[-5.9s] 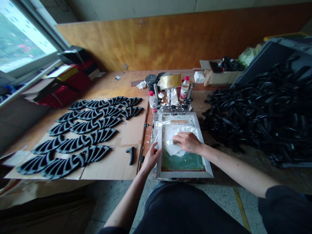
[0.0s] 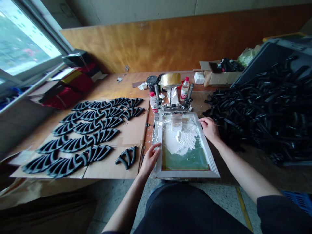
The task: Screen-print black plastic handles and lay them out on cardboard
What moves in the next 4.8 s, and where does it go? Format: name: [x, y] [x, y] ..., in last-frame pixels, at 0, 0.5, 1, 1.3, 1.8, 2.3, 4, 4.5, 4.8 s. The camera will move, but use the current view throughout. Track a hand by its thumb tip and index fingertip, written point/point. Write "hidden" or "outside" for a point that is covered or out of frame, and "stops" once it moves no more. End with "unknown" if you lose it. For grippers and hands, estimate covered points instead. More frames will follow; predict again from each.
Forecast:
aluminum screen-printing frame: [183, 144] [194, 124] [189, 141] [182, 144] [182, 144] [183, 144] [195, 113] [196, 110] [187, 136]
small ink squeegee: [177, 123] [177, 123] [177, 123] [178, 123] [181, 149] [175, 127] [175, 100] stops
black plastic handle: hidden [173, 145] hidden hidden hidden hidden hidden [118, 162] [118, 162]
left hand: [161, 149]/[161, 146] [150, 121]/[157, 119] [152, 134]/[158, 136] [161, 149]/[157, 142] stops
right hand: [205, 121]/[200, 121] [171, 156]/[168, 142] [210, 125]/[205, 122] [179, 126]/[178, 117] [183, 148]/[180, 151] [175, 133]/[171, 125] [225, 128]/[222, 128] [186, 144]/[177, 140] [188, 142]/[191, 136]

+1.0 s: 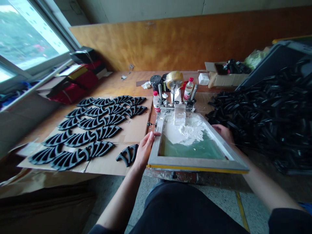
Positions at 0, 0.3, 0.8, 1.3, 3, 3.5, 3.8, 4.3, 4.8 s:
aluminum screen-printing frame: [190, 142] [183, 145] [183, 144] [184, 145] [198, 114] [199, 111] [188, 138] [183, 145] [183, 145]
small ink squeegee: [179, 115] [180, 124] [182, 150] [177, 128] [178, 100] [178, 100] [178, 100] [178, 123] [180, 142]
left hand: [154, 133]/[159, 136] [162, 149]/[158, 141] stops
right hand: [213, 127]/[208, 124] [181, 127]/[181, 117] [184, 149]/[181, 152] [177, 133]/[173, 126] [228, 131]/[225, 131] [187, 145]/[178, 141] [189, 143]/[192, 138] [180, 128]/[179, 119] [183, 146]/[179, 147]

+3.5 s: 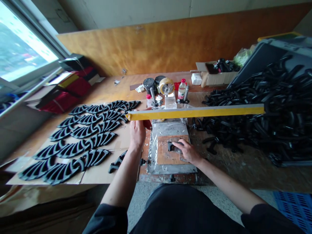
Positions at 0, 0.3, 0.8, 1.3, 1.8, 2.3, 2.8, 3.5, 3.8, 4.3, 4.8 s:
aluminum screen-printing frame: [193, 112] [184, 139] [180, 146] [180, 146] [182, 148] [196, 118] [180, 112] stops
small ink squeegee: [170, 102] [170, 102] [171, 126] [175, 145] [170, 124] [169, 104] stops
black plastic handle: [132, 156] [132, 156] [132, 156] [132, 156] [132, 156] [132, 156] [132, 156] [132, 156] [132, 156] [129, 150] [138, 124]
black plastic handle: [127, 159] [127, 159] [127, 159] [127, 159] [127, 159] [127, 159] [127, 159] [127, 159] [127, 159] [122, 152] [133, 123]
black plastic handle: [120, 161] [120, 161] [120, 161] [120, 161] [120, 161] [120, 161] [120, 161] [120, 161] [120, 161] [113, 156] [126, 124]
black plastic handle: [114, 166] [114, 166] [114, 166] [114, 166] [114, 166] [114, 166] [114, 166] [114, 166] [114, 166] [108, 160] [122, 126]
black plastic handle: [175, 146] hidden hidden hidden hidden [174, 145] [126, 161] [112, 174] [109, 174] [104, 168] [120, 130]
left hand: [139, 113]/[150, 114] [144, 130]/[153, 133] [159, 150]/[156, 143] [158, 151]/[157, 145] [154, 145]/[155, 141] [150, 126]/[156, 125] [129, 158]/[133, 162] [120, 169]/[117, 176] [130, 166]/[123, 163] [130, 159]/[124, 155] [136, 131]/[134, 128]
right hand: [183, 147]/[174, 143] [185, 144]/[188, 139] [174, 130]/[173, 122] [179, 148]/[174, 150] [175, 124]/[172, 115] [178, 145]/[180, 144] [205, 140]/[199, 139] [178, 148]/[172, 146] [156, 154]/[153, 154] [130, 159]/[130, 159] [135, 134]/[137, 130]

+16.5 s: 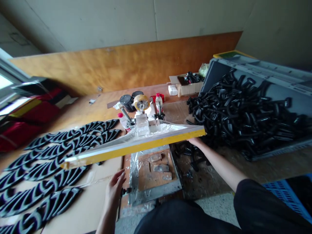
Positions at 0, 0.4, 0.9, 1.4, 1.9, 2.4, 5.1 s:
aluminum screen-printing frame: [141, 142] [141, 142] [155, 135] [151, 165] [159, 165] [159, 165] [151, 169]
small ink squeegee: [142, 125] [142, 125] [142, 125] [142, 125] [147, 148] [153, 174] [139, 139]
black plastic handle: hidden [197, 143] [153, 165] hidden hidden hidden hidden
left hand: [125, 172]/[125, 171] [129, 169]/[129, 167] [107, 148]/[114, 148] [111, 166]/[124, 163] [137, 175]/[136, 168] [136, 176]/[136, 169] [110, 162]/[125, 161]
right hand: [185, 134]/[185, 134] [199, 140]/[199, 140] [157, 168]/[152, 167] unknown

